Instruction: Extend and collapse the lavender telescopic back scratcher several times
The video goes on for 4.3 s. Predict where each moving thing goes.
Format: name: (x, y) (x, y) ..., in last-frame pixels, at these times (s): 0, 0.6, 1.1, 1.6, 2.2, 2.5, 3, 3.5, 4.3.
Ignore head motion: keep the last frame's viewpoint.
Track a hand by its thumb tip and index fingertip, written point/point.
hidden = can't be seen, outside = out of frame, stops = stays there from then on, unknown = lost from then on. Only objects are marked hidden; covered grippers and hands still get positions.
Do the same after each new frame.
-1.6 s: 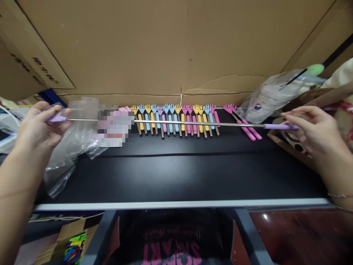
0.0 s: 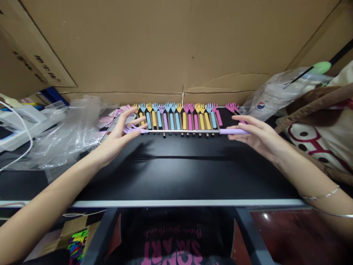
lavender telescopic back scratcher: (188, 132) (194, 132) (193, 138) (194, 134) (193, 144) stops
left hand: (142, 129)/(139, 108) (147, 136)/(149, 132) (166, 139)/(168, 135) (164, 140)/(165, 133) (166, 149)/(165, 142) (164, 149)/(164, 139) stops
right hand: (237, 124)/(232, 119) (239, 130)/(240, 133) (212, 137)/(215, 140) (224, 139)/(219, 134) (220, 147)/(220, 144) (223, 148)/(221, 144) (223, 148)/(222, 143) (223, 148)/(221, 143) (201, 145)/(200, 142)

